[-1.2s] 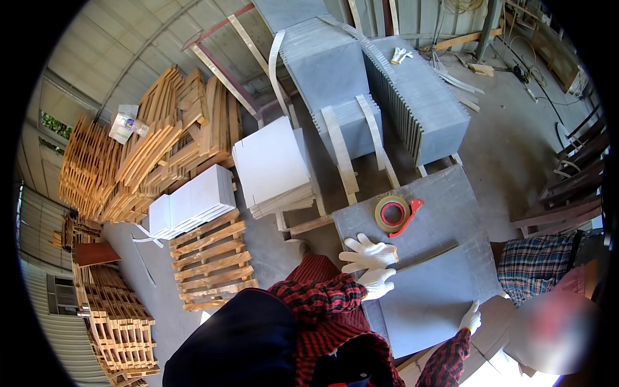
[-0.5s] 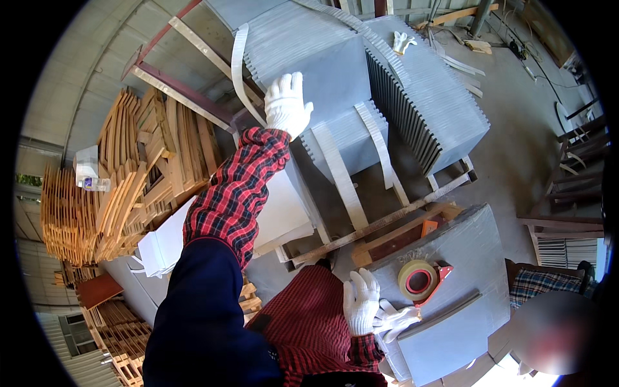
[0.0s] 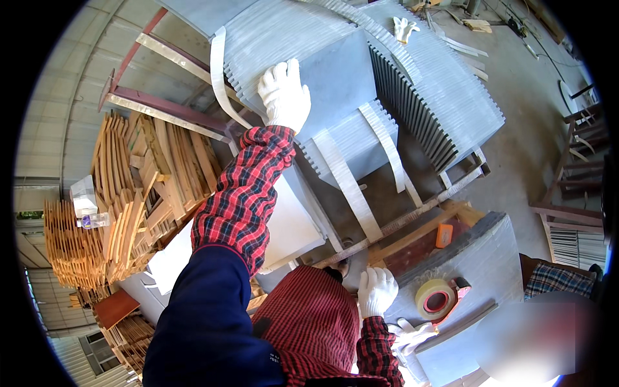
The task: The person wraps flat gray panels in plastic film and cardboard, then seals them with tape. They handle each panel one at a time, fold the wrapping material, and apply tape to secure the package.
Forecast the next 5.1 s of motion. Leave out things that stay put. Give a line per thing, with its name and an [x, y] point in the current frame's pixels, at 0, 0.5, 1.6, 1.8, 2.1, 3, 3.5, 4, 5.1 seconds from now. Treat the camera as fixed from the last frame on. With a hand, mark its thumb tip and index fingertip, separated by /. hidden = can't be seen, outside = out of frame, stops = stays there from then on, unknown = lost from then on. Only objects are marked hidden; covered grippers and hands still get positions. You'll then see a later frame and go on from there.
square gray panel: [332, 85] [335, 93] [305, 256] [346, 293] [386, 339] [398, 356] stops
left hand: [304, 86]/[296, 62] [313, 93]/[304, 72] [238, 242]/[247, 217] [282, 263]/[291, 232] [357, 323]/[371, 301] [405, 347]/[407, 331] [377, 368]/[408, 334] [414, 351]/[430, 318] [403, 363]/[414, 357]
right hand: [367, 275]/[369, 272] [367, 275]/[369, 278] [386, 305]/[384, 289] [403, 351]/[406, 334] outside/[408, 375] outside/[397, 384] outside/[391, 381] stops

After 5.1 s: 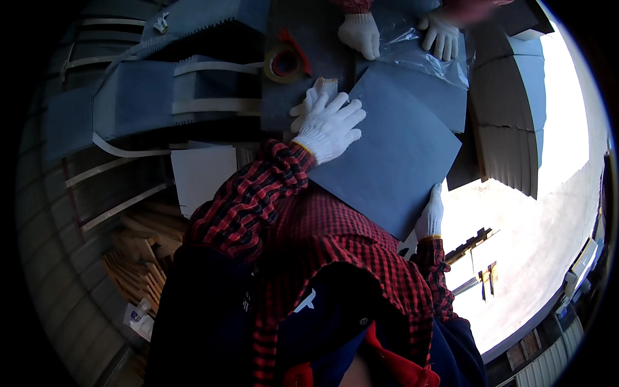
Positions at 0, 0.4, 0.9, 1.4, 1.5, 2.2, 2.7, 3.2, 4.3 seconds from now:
square gray panel: [387, 151] [388, 148] [444, 249] [429, 249] [427, 253] [437, 257] [426, 241] [387, 284] [427, 331]
left hand: [357, 131]/[360, 116] [347, 141]/[340, 127] [402, 275]/[423, 280] [408, 272]/[446, 258] [405, 272]/[443, 258] [397, 264]/[438, 248] [406, 239]/[397, 228] [371, 269]/[373, 252] [458, 291]/[455, 283]
right hand: [440, 183]/[426, 180] [442, 190]/[430, 189] [475, 216]/[481, 195] [472, 234]/[485, 220] [473, 235]/[485, 222] [468, 229]/[479, 214] [416, 270]/[416, 254] [382, 314]/[381, 302] [418, 344]/[418, 338]

